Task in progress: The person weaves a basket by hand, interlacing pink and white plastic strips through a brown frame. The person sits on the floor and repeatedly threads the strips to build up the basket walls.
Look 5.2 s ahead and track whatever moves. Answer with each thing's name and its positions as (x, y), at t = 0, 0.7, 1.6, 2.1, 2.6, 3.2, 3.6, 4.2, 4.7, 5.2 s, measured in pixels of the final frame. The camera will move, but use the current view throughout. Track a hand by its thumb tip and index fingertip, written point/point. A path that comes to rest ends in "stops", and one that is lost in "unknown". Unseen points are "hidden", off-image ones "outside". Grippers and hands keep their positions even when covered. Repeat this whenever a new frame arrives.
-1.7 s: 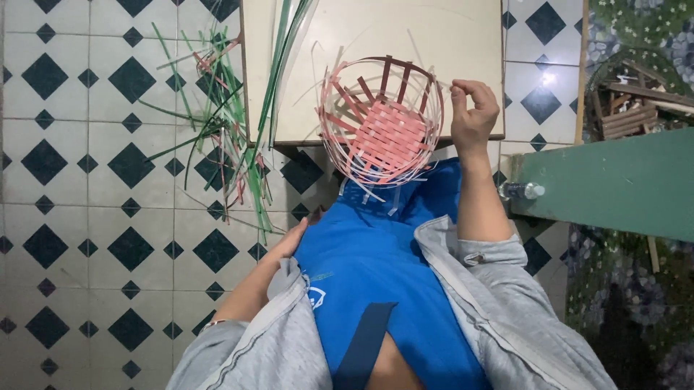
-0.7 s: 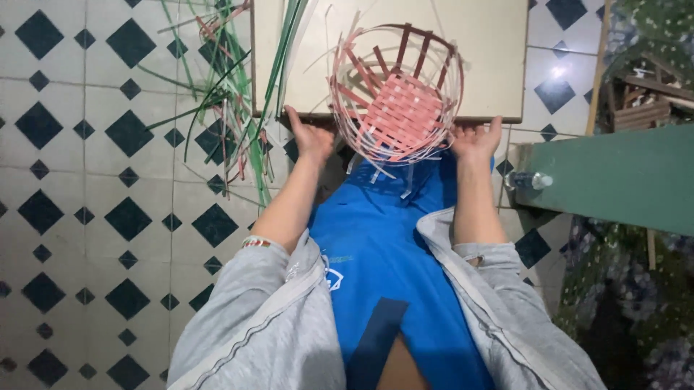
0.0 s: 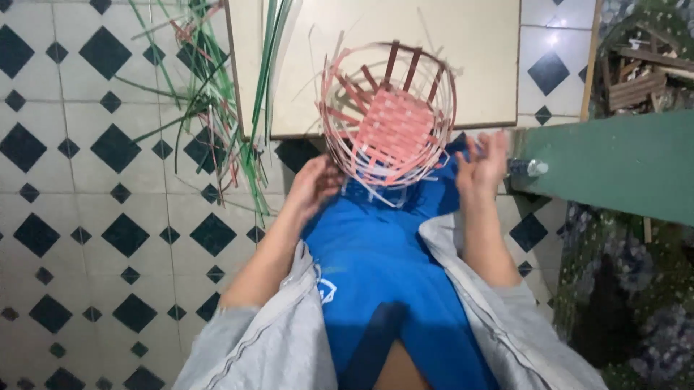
pink and white woven basket: (388, 117) (390, 123) (399, 129) (398, 129) (401, 126) stops
left hand: (326, 158)/(331, 158) (308, 279)/(329, 247) (330, 339)/(369, 316) (338, 376)/(386, 361) (401, 164)/(401, 166) (399, 164)/(399, 165) (403, 166)/(401, 158) (403, 162)/(403, 157) (400, 158)/(417, 139) (411, 147)/(446, 109)
right hand: (501, 132)/(500, 131) (447, 91)/(455, 85) (463, 100)/(461, 100) (460, 106)/(462, 98) (460, 102)/(461, 104) (453, 104)/(454, 91) (470, 111)/(455, 108) (457, 105)/(459, 104) stops

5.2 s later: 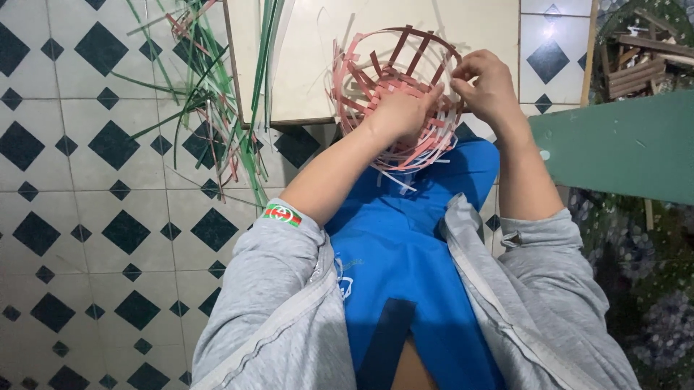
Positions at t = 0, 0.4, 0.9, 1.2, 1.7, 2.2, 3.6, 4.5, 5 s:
left hand: (408, 122)/(443, 83) (418, 142)/(453, 76) (408, 123)/(448, 79) (406, 124)/(447, 77) (415, 114)/(454, 72) (412, 109)/(447, 74) (423, 115)/(444, 69) (427, 115)/(442, 79) (415, 112)/(442, 80)
right hand: (452, 79)/(453, 80) (453, 74)/(454, 76) (461, 74)/(462, 69) (468, 71)/(468, 66) (469, 74)/(460, 60) (463, 73)/(460, 67) (456, 83)/(457, 83) (449, 83)/(454, 85) (461, 97)/(459, 74)

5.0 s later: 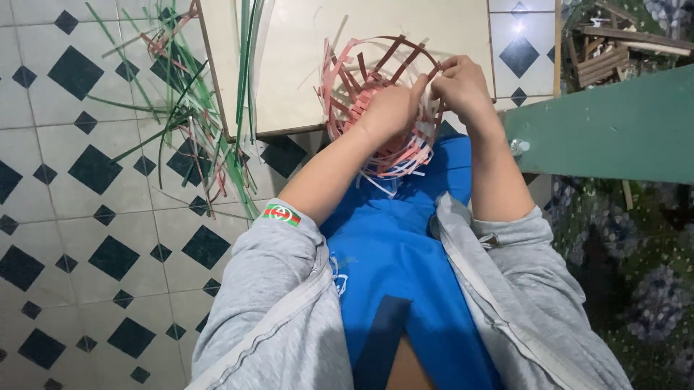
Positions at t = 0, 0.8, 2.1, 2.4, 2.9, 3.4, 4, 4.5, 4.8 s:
pink and white woven basket: (382, 106) (379, 108) (355, 127) (361, 125) (362, 125) (359, 122) (363, 127) stops
left hand: (399, 111)/(421, 78) (411, 116)/(417, 83) (373, 56)/(376, 54) (368, 55)/(376, 57) (375, 60)/(384, 57) (393, 65)/(387, 72) (416, 75)/(405, 68) (411, 72)/(410, 76) (412, 72)/(408, 78)
right hand: (442, 93)/(437, 71) (430, 97)/(435, 104) (391, 73)/(395, 74) (404, 86)/(410, 93) (403, 86)/(413, 85) (418, 60)/(415, 59) (412, 78)/(402, 84) (409, 76)/(412, 86) (416, 89)/(408, 92)

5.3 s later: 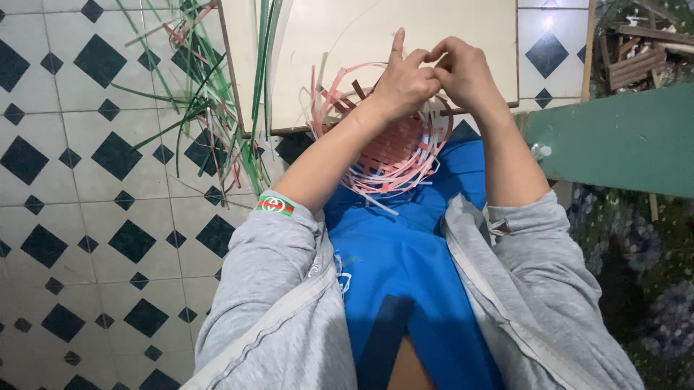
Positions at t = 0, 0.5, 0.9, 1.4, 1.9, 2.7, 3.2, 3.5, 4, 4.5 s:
pink and white woven basket: (382, 129) (382, 129) (383, 132) (382, 118) (383, 94) (380, 79) (393, 62) (419, 49) (414, 49) (412, 46)
left hand: (425, 80)/(430, 84) (439, 75)/(426, 84) (436, 85)/(435, 87) (446, 53)/(436, 55) (421, 42)/(416, 36) (411, 124)/(424, 75) (434, 104)/(434, 79) (424, 102)/(434, 94) (417, 109)/(424, 113) (440, 112)/(432, 110)
right hand: (434, 71)/(430, 62) (437, 85)/(431, 84) (444, 106)/(436, 109) (438, 66)/(433, 84) (438, 46)/(424, 44) (448, 29)/(433, 37) (438, 99)/(439, 81) (430, 109)/(431, 98) (462, 90)/(460, 92) (463, 87)/(455, 93)

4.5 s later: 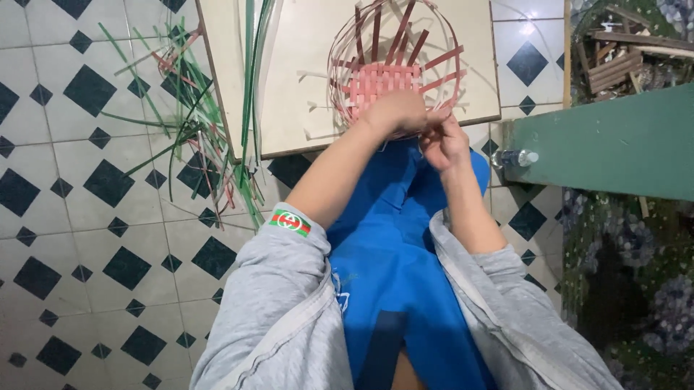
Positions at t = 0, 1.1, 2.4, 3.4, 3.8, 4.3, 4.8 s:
pink and white woven basket: (395, 70) (401, 74) (401, 71) (384, 84) stops
left hand: (426, 133)/(418, 130) (436, 143)/(414, 127) (435, 154)/(446, 96) (437, 95)/(428, 96) (428, 96)/(423, 97) (438, 95)/(420, 98) (427, 98)/(419, 94)
right hand: (447, 106)/(440, 113) (467, 112)/(467, 105) (432, 114)/(434, 108) (442, 108)/(443, 105) (454, 104)/(460, 96) (447, 34)/(440, 33) (406, 34)/(402, 23)

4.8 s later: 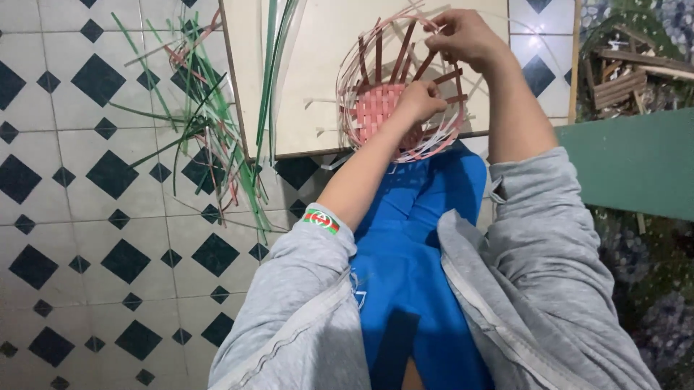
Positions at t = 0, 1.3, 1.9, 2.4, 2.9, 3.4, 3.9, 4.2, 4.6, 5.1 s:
pink and white woven basket: (400, 91) (400, 94) (403, 91) (404, 91) (409, 100) (406, 107) (407, 108) (404, 115) (401, 116) (406, 121)
left hand: (443, 107)/(435, 102) (453, 107)/(440, 110) (404, 128)/(410, 132) (399, 134)/(414, 127) (402, 155)/(400, 160) (395, 79)/(393, 67) (384, 46)/(384, 39) (382, 86)/(396, 73) (390, 55)/(375, 73) (381, 63)/(371, 55)
right hand: (427, 43)/(424, 33) (445, 57)/(438, 49) (456, 62)/(446, 61) (461, 60)/(459, 47) (455, 139)/(463, 121) (463, 108)/(469, 101) (459, 128)/(470, 111) (458, 126)/(468, 108) (463, 126)/(469, 111) (454, 90)/(458, 72)

